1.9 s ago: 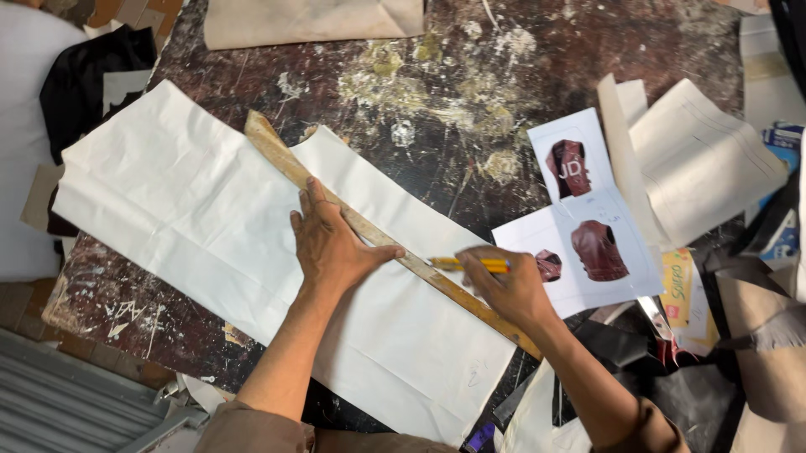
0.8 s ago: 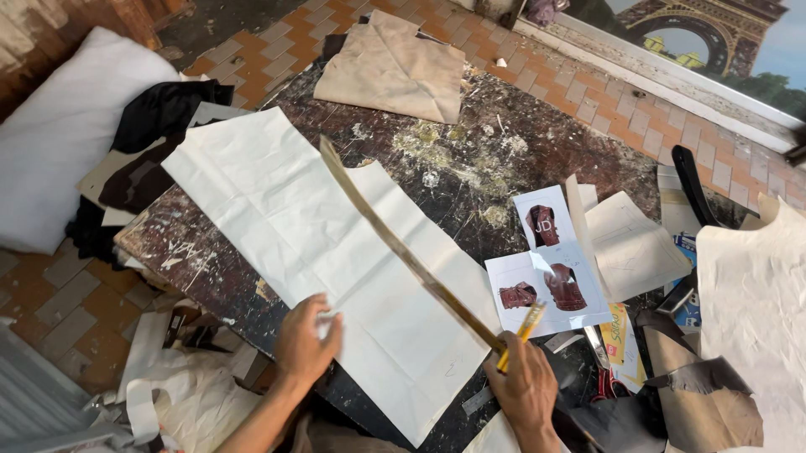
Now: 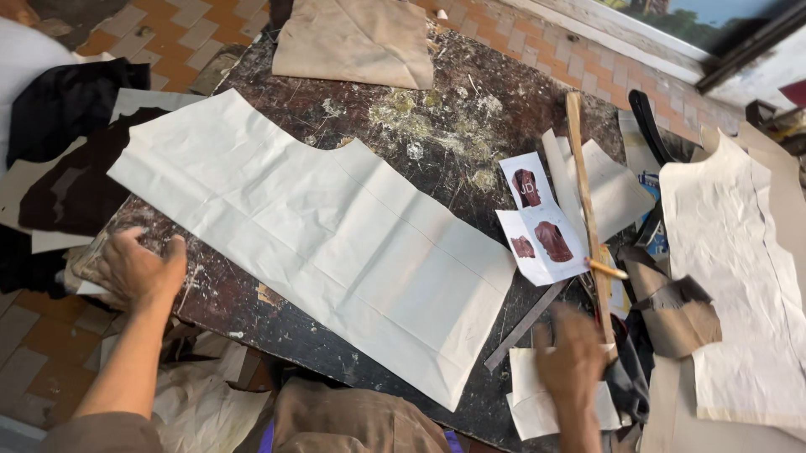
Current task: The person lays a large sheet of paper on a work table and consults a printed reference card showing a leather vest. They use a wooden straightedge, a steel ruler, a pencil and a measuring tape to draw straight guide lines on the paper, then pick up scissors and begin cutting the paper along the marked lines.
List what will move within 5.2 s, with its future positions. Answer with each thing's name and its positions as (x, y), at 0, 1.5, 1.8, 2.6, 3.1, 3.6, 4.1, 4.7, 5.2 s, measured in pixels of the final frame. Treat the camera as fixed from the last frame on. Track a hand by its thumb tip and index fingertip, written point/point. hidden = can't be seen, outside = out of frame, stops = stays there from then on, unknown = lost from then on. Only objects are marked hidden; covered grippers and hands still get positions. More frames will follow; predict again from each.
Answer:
large white paper pattern: (321, 239) (380, 172) (375, 170) (380, 159) (371, 166) (362, 178) (361, 190) (356, 185) (356, 185)
printed leather vest reference card: (538, 221) (538, 221) (538, 221) (538, 221) (538, 221) (505, 263) (504, 264) (513, 267) (468, 294)
yellow and orange pencils: (606, 269) (606, 269) (606, 269) (629, 252) (553, 282) (553, 333) (549, 329) (562, 338) (470, 406)
left hand: (187, 229)/(133, 219) (300, 176)/(278, 154) (273, 257)/(261, 246) (321, 280)/(286, 266) (315, 279)/(282, 275) (310, 284)/(283, 278) (315, 284)/(280, 271) (321, 277)/(282, 263) (436, 326)/(445, 275)
right hand: (536, 328)/(552, 305) (317, 350)/(321, 328) (460, 339)/(462, 327) (606, 250)/(607, 238) (508, 300)/(529, 269) (530, 346)/(518, 334) (530, 365)/(517, 338) (538, 359)/(535, 338) (468, 417)/(470, 398)

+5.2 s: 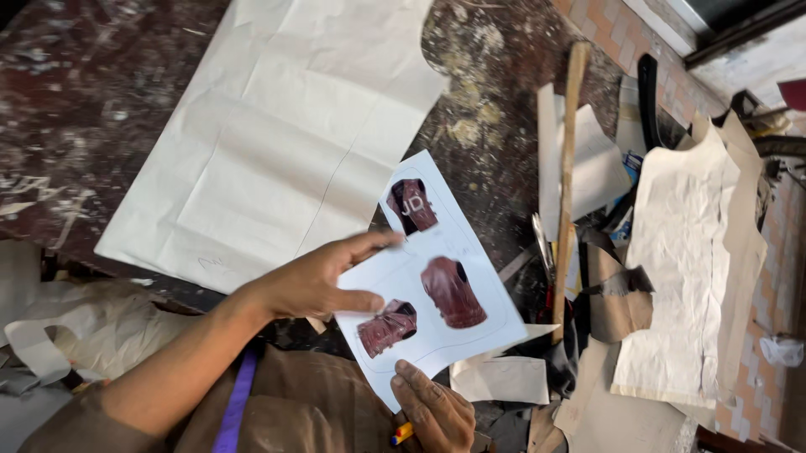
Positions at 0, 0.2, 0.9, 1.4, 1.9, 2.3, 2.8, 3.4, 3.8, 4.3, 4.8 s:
large white paper pattern: (309, 107) (309, 107) (274, 90) (273, 94) (275, 85) (268, 80) (348, 113) (364, 115) stops
printed leather vest reference card: (422, 277) (406, 288) (319, 227) (334, 235) (362, 268) (391, 274) (451, 277) (462, 276) (444, 271) (433, 267) (432, 267)
yellow and orange pencils: (403, 433) (487, 431) (350, 347) (359, 355) (381, 389) (394, 396) (475, 406) (491, 396) (476, 392) (469, 391) (467, 388)
left hand: (377, 304)/(397, 242) (361, 308)/(401, 272) (184, 266)/(202, 189) (218, 166)/(206, 116) (278, 93)/(247, 28) (216, 136)/(186, 74) (339, 225)/(315, 168) (397, 399)/(412, 339) (394, 342)/(396, 344) (383, 340)/(385, 342) (384, 339)/(384, 340)
right hand: (396, 398)/(402, 380) (466, 370)/(508, 350) (369, 311)/(376, 305) (373, 319)/(381, 315) (385, 352)/(392, 347) (396, 365)/(403, 355) (463, 364)/(468, 350) (464, 348)/(464, 339) (449, 345)/(446, 337) (444, 343)/(436, 336) (443, 342)/(435, 336)

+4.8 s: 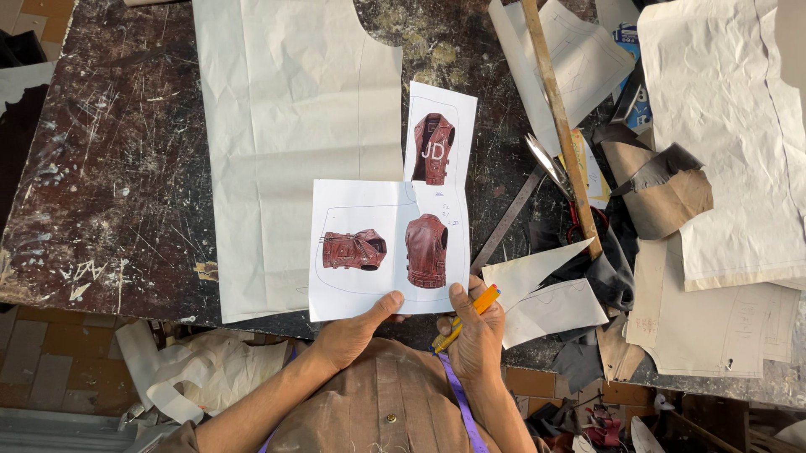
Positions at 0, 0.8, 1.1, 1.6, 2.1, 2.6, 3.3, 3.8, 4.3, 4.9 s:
printed leather vest reference card: (405, 214) (404, 212) (404, 213) (417, 210) (401, 239) (394, 246) stops
yellow and orange pencils: (470, 315) (467, 312) (466, 312) (477, 310) (499, 278) (482, 273) (485, 271) (482, 271) (481, 272) (472, 272)
left hand: (397, 299)/(406, 302) (393, 294)/(402, 293) (393, 295)/(401, 295) (368, 281)/(380, 279) (394, 345)/(394, 338) stops
right hand: (458, 285)/(451, 282) (454, 283)/(450, 279) (453, 285)/(449, 279) (462, 280)/(461, 274) (471, 259)/(482, 244) (448, 261)/(457, 248) (451, 259)/(459, 249) (449, 260)/(456, 251) (448, 260)/(454, 252) (440, 262)/(449, 255)

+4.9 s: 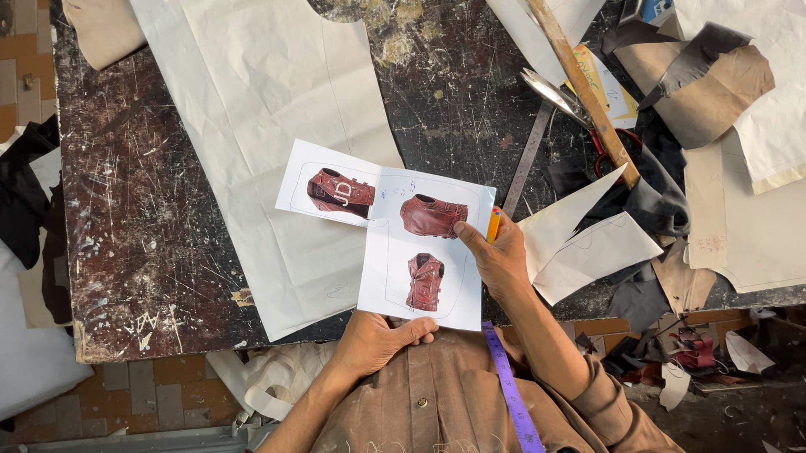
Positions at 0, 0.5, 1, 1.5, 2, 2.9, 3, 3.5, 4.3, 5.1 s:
printed leather vest reference card: (405, 228) (405, 229) (405, 230) (401, 221) (377, 201) (380, 208) stops
yellow and orange pencils: (494, 226) (492, 228) (491, 229) (489, 225) (453, 256) (436, 270) stops
left hand: (430, 321)/(431, 317) (429, 323)/(430, 319) (429, 322)/(430, 319) (425, 311)/(425, 308) (356, 258)/(343, 237) (370, 276)/(378, 252) stops
right hand: (456, 226)/(465, 215) (455, 227)/(463, 219) (455, 226)/(464, 218) (457, 222)/(463, 209) (433, 255)/(449, 228) (439, 271)/(441, 252) stops

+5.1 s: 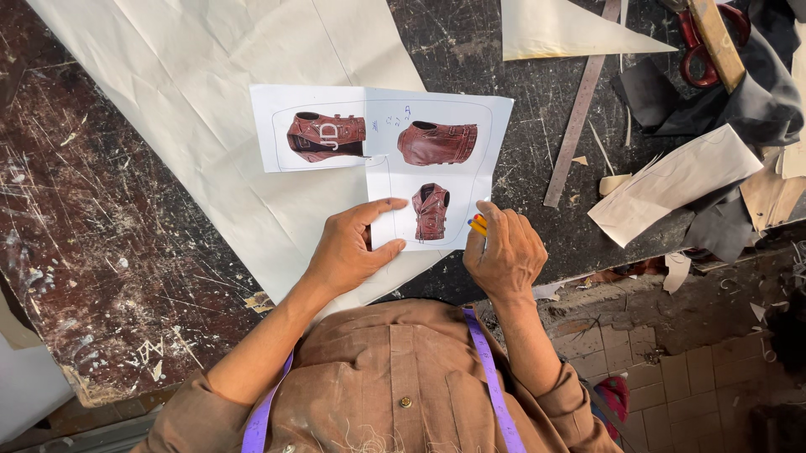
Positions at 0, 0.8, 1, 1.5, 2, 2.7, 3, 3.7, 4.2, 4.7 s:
printed leather vest reference card: (401, 157) (412, 182) (386, 147) (344, 140) stops
yellow and orange pencils: (479, 225) (548, 198) (519, 226) (482, 244) (481, 238) (479, 235) stops
left hand: (400, 245)/(403, 207) (348, 261)/(389, 229) (301, 219)/(323, 200) (253, 207)/(245, 180) (254, 204)/(245, 176) (258, 203)/(251, 178) stops
right hand: (482, 225)/(484, 201) (499, 187)/(524, 152) (480, 200)/(475, 189) (440, 214)/(434, 204) (439, 211)/(434, 201) (437, 210)/(432, 197) (436, 210)/(431, 204) (436, 208)/(432, 199) stops

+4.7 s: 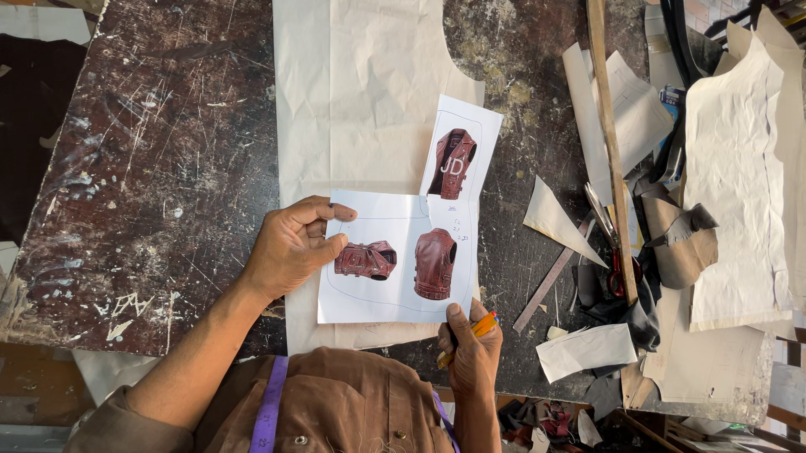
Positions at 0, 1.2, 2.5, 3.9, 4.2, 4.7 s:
printed leather vest reference card: (417, 232) (483, 219) stops
yellow and orange pencils: (471, 336) (550, 332) (475, 353) (388, 305) (388, 301) (387, 298)
steel ruler: (549, 279) (555, 278) (373, 296) (253, 349) stops
left hand: (344, 241)/(349, 223) (309, 239)/(292, 199) (224, 305)/(198, 263) (272, 371)/(248, 349) stops
right hand: (452, 305)/(446, 295) (519, 326)/(538, 333) (465, 350)/(462, 343) (394, 309)/(360, 287) stops

